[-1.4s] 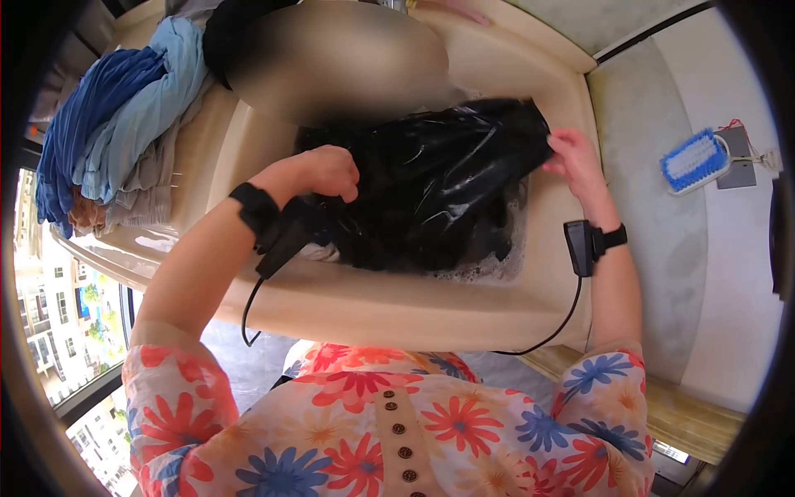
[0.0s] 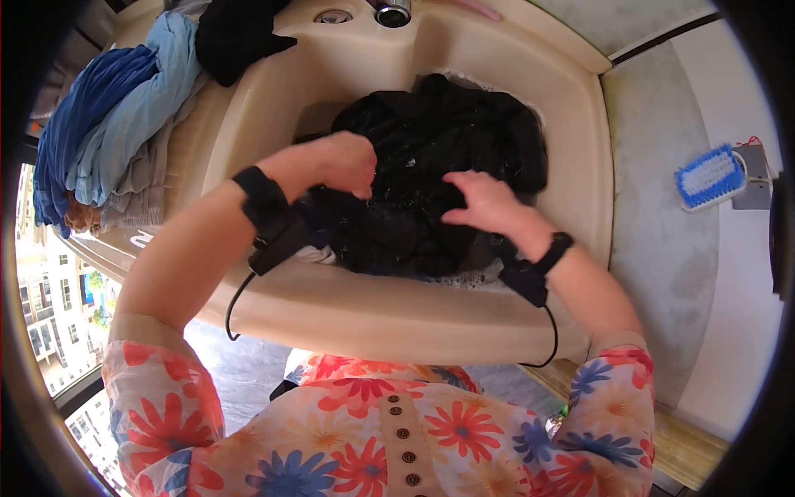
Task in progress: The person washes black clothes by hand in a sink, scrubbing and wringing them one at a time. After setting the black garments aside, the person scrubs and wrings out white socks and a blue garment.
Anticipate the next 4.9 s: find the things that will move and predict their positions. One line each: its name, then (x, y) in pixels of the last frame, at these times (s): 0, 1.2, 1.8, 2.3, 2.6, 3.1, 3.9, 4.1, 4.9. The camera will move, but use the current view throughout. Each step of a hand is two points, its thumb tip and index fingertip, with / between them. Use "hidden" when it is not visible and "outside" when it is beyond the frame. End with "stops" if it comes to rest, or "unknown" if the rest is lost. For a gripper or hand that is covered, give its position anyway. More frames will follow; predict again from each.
large wet black garment: (429, 168) (441, 128) (455, 121) (508, 117) (539, 144) (426, 200) (462, 207) (470, 212) (425, 220)
left hand: (361, 197)/(362, 182) outside outside outside/(427, 4) (368, 122)/(348, 95) (406, 115)/(419, 113) (440, 208)/(452, 165) (448, 205)/(453, 182) (433, 143)/(436, 149)
right hand: (457, 198)/(457, 174) (463, 162)/(484, 158) (639, 74)/(620, 71) (728, 74)/(709, 68) unknown

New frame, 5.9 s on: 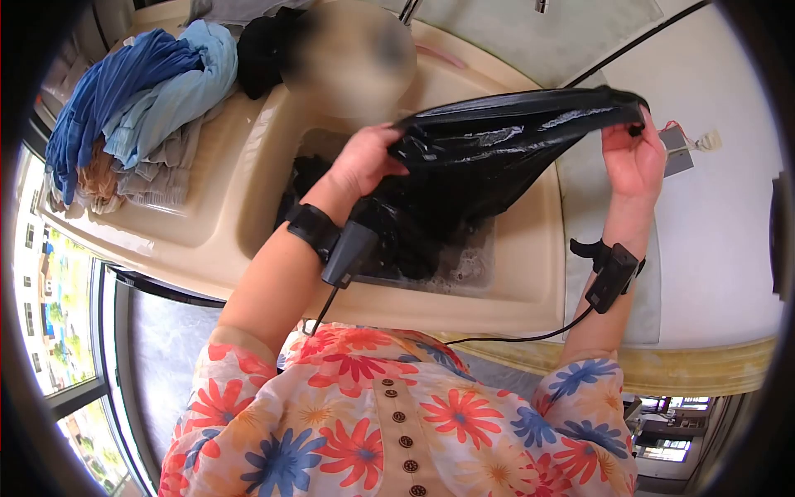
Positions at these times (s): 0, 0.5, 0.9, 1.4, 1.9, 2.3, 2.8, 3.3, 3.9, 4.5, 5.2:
large wet black garment: (472, 162) (438, 174) (419, 191) (469, 175) (476, 186) (454, 197) (434, 202) (432, 208) (437, 172) (394, 189) (387, 194)
left hand: (402, 132)/(415, 134) (388, 112)/(393, 108) (402, 121)/(407, 108) (434, 182)/(434, 171) (454, 151)/(453, 147) (430, 125)/(436, 126) (424, 140)/(424, 131) (418, 205)/(424, 200) (448, 90)/(456, 94) (337, 153)/(358, 146) (380, 186)/(370, 172)
right hand: (643, 113)/(637, 108) (551, 146)/(558, 127) (457, 142)/(459, 153) (586, 108)/(579, 110) (577, 165)/(571, 163) (534, 180)/(525, 181) (476, 179)/(480, 174) (459, 175)/(459, 181) (478, 190)/(480, 196) (419, 189)/(420, 178) (415, 149)/(413, 149)

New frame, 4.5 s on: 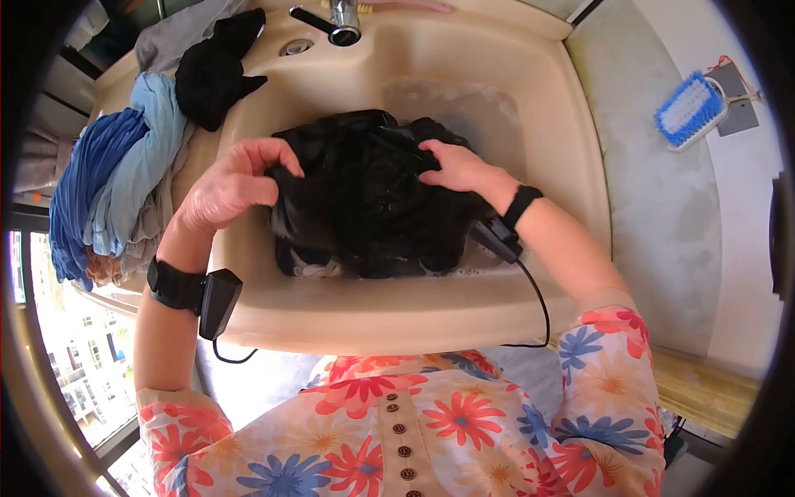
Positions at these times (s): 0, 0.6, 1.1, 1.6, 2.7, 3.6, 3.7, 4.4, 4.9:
large wet black garment: (379, 193) (378, 195) (358, 163) (314, 152) (305, 189) (286, 196) (288, 201) (288, 208) (290, 194)
left hand: (275, 196)/(298, 177) (368, 187)/(359, 169) (281, 91)/(301, 83) (156, 100)/(188, 71) (162, 230)/(187, 169) (149, 233)/(172, 170) (148, 238)/(169, 172) (156, 244)/(180, 185) (154, 183)/(178, 140)
right hand: (424, 173)/(424, 157) (396, 136)/(396, 135) (417, 130)/(415, 125) (434, 96)/(420, 101) (420, 114)/(419, 132) (366, 172)/(369, 170) (391, 173)/(393, 175) (353, 184)/(360, 181) (469, 148)/(463, 116)

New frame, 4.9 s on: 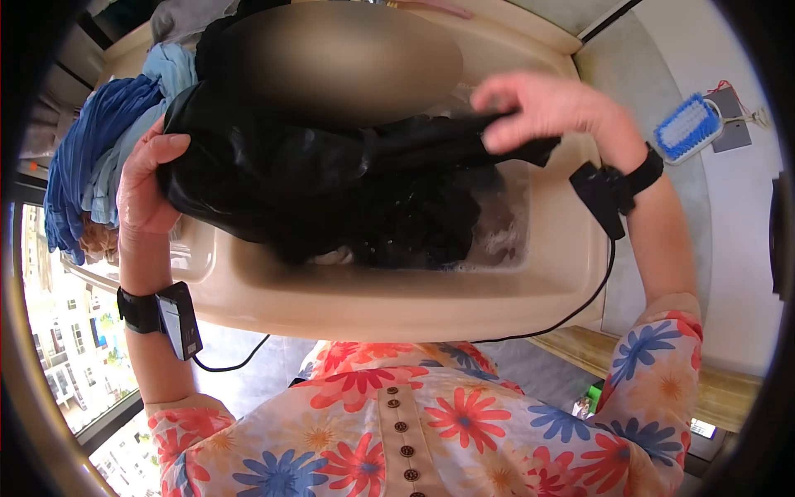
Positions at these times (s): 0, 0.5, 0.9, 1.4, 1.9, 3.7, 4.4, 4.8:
large wet black garment: (323, 168) (362, 149) (431, 182) (357, 163) (399, 177) hidden (424, 185) (420, 182)
left hand: (177, 141)/(207, 102) (210, 95)/(240, 62) (400, 114)/(369, 53) (287, 54)/(296, 48) (347, 98)/(354, 73) unknown
right hand: (494, 142)/(486, 114) (618, 61)/(602, 58) (539, 5)/(512, 3) (530, 167)/(530, 162) (601, 113)/(592, 100) unknown

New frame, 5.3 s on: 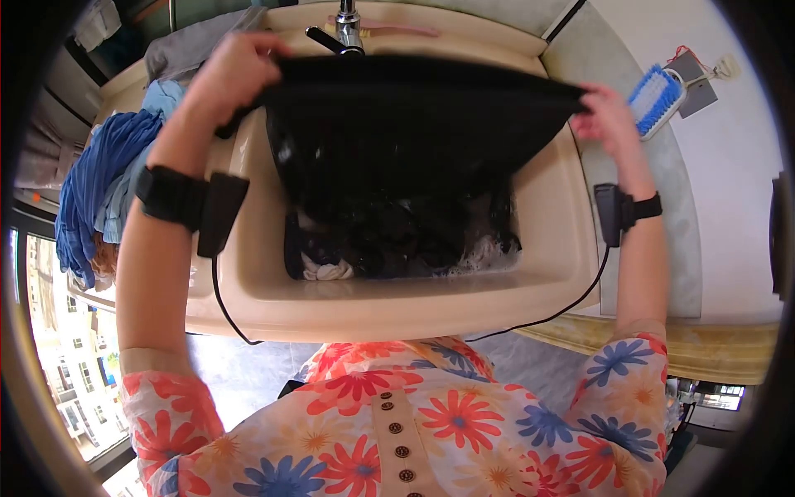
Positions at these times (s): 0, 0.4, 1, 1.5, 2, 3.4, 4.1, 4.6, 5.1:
large wet black garment: (404, 130) (424, 160) (419, 179) (427, 146) (413, 121) (418, 60) (406, 113) (402, 137) (399, 128)
left hand: (275, 84)/(292, 66) (357, 158)/(379, 144) (383, 185)/(390, 177) (322, 141)/(320, 141) (296, 40)/(301, 28) outside unknown
right hand: (584, 99)/(577, 91) (511, 152)/(492, 134) (467, 179)/(459, 177) (529, 98)/(519, 98) (562, 120)/(552, 112) (643, 22)/(625, 1) unknown

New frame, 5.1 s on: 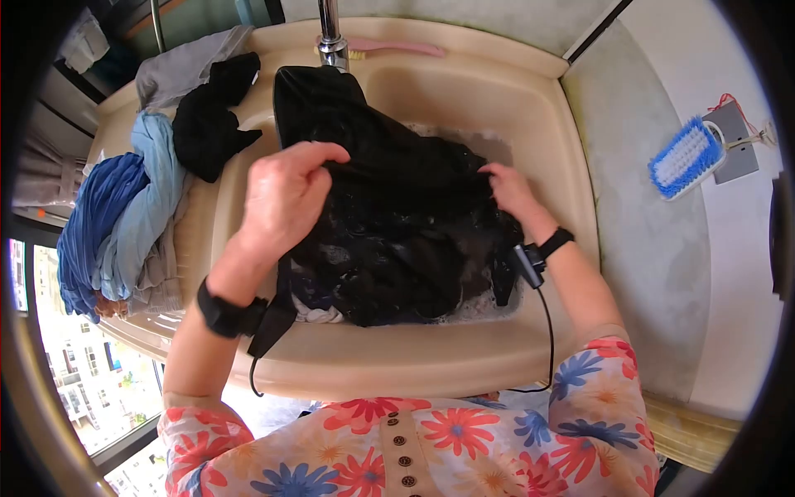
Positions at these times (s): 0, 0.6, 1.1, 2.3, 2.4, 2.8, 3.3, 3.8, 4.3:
large wet black garment: (391, 180) (420, 154) (417, 225) hidden hidden (414, 238) (418, 226) (414, 204) (394, 242)
right hand: (493, 177)/(481, 170) (682, 60)/(667, 40) (765, 177)/(726, 69) unknown

